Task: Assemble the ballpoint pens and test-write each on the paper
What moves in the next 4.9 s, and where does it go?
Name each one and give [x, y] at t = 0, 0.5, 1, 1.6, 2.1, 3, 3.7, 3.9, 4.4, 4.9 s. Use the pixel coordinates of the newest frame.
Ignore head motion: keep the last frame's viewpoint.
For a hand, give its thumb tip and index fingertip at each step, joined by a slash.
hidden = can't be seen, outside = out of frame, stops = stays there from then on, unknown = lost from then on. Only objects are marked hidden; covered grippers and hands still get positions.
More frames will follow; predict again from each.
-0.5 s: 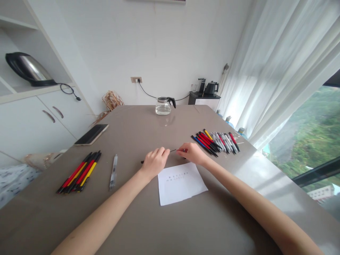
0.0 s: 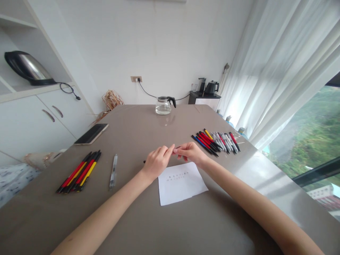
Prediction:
yellow pen barrel: hidden hidden hidden [157, 143] [159, 146] [162, 147] [166, 150] [167, 151] [170, 142] hidden
thin ink refill: [179, 146] [184, 141] [177, 149] hidden hidden hidden [178, 153] stops
black pen clip cap: [144, 161] hidden hidden [151, 138] [150, 140] [158, 140] [164, 138] [166, 138] [172, 136] hidden
left hand: [169, 155]/[174, 146] [163, 152]/[167, 140] [166, 153]/[169, 150] [165, 152]/[170, 152] [166, 152]/[170, 151] [165, 154]/[168, 155] [167, 155]/[170, 155] [168, 155]/[171, 156] [165, 144]/[168, 140] [170, 141]/[173, 147]
right hand: [176, 152]/[172, 154] [185, 139]/[186, 144] [177, 149]/[182, 152] [171, 152]/[167, 152] [173, 154]/[171, 152] [178, 151]/[174, 150] [165, 143]/[161, 142] [168, 146]/[164, 145] [171, 136]/[170, 135] [172, 139]/[168, 141]

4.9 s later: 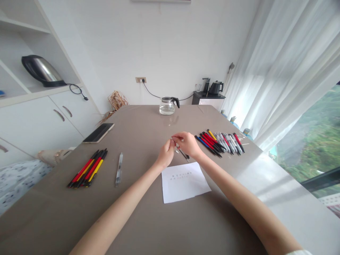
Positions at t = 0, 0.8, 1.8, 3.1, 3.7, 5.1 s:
yellow pen barrel: hidden hidden [167, 148] [175, 152] [175, 152] [174, 158]
left hand: [173, 141]/[176, 147] [174, 141]/[174, 150] [167, 140]/[170, 142] [163, 139]/[163, 138] [157, 169]/[163, 168] [174, 154]/[174, 156]
right hand: [175, 138]/[172, 140] [176, 138]/[173, 140] [179, 147]/[180, 147] [181, 139]/[181, 142] [189, 175]/[186, 173] [194, 176]/[192, 175]

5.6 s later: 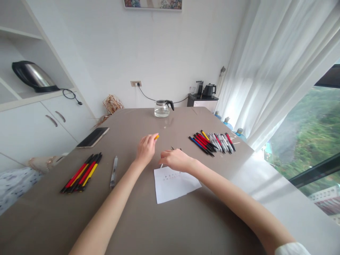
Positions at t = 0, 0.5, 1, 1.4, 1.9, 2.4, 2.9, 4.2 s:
yellow pen barrel: [156, 138] [153, 140] [165, 144] stops
small white plastic tube: [161, 165] [162, 164] [167, 141] hidden hidden hidden hidden hidden
left hand: [156, 142]/[159, 136] [155, 142]/[154, 138] [166, 147]/[166, 143] [168, 147]/[168, 144] [166, 146]/[166, 142] [164, 145]/[163, 141] [165, 146]/[164, 142] [165, 147]/[165, 143]
right hand: [168, 161]/[161, 164] [164, 162]/[164, 164] [172, 141]/[166, 139] [174, 141]/[167, 139] [174, 141]/[166, 134] [171, 155]/[171, 155] [171, 147]/[169, 147] [177, 141]/[175, 140]

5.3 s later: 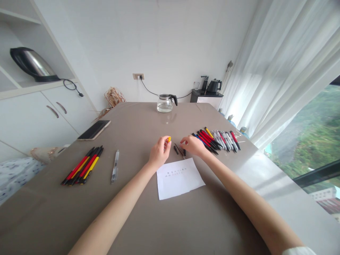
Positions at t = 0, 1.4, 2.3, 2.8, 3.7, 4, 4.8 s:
thin ink refill: [180, 151] [182, 128] [174, 136] stops
small metal spring: hidden [182, 148] hidden hidden [181, 129] [182, 128] [179, 131]
right hand: [181, 145]/[182, 144] [183, 132]/[182, 134] [184, 148]/[186, 148] [183, 148]/[184, 148] [186, 126]/[183, 128] [187, 124]/[184, 127] [182, 130]/[180, 131]

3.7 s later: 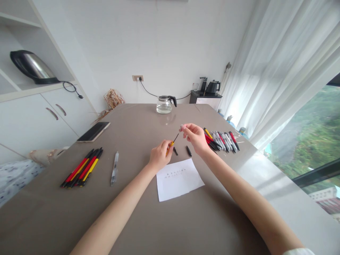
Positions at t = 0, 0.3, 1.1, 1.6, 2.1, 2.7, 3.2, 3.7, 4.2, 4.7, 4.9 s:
black pen grip with tip: [189, 151] [189, 151] [189, 151] [189, 151] [189, 151] [183, 126] [180, 131] [179, 139] [180, 137] [181, 138] [179, 140]
right hand: [185, 127]/[182, 129] [186, 126]/[183, 128] [181, 131]/[179, 132] [180, 141]/[180, 142] [187, 148]/[187, 146] [191, 122]/[187, 119] [184, 127]/[181, 125] [180, 135]/[185, 140] [182, 138]/[180, 131] [182, 140]/[181, 138] [181, 138]/[184, 142]

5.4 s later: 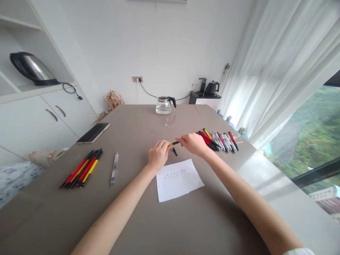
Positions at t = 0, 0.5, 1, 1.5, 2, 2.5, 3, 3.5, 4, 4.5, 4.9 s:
yellow pen barrel: [170, 145] [169, 146] [167, 145] [162, 141] [157, 137] [163, 138] [163, 138] [162, 138] [161, 137] [161, 137] [160, 135]
black pen grip with tip: [176, 142] [176, 144] [174, 144] [168, 143] [143, 130] [148, 133] [148, 135] [148, 137] [148, 136] [148, 135] [145, 133]
black pen clip cap: [175, 152] [175, 152] [175, 152] [175, 152] [175, 148] [174, 141] [174, 140] [171, 137] [170, 137] [170, 139] [172, 135]
left hand: [170, 147]/[172, 145] [170, 148]/[170, 147] [168, 147]/[167, 148] [163, 144]/[164, 144] [156, 135]/[154, 133] [161, 136]/[159, 136] [162, 137]/[160, 136] [161, 137]/[161, 137] [159, 135]/[159, 137] [160, 135]/[160, 136] [158, 132]/[158, 134]
right hand: [179, 138]/[185, 146] [179, 141]/[182, 144] [175, 146]/[179, 146] [174, 141]/[174, 150] [175, 150]/[173, 147] [176, 140]/[176, 141] [176, 140]/[177, 140] [175, 138]/[178, 139] [173, 141]/[171, 138] [175, 142]/[171, 138] [175, 139]/[172, 134]

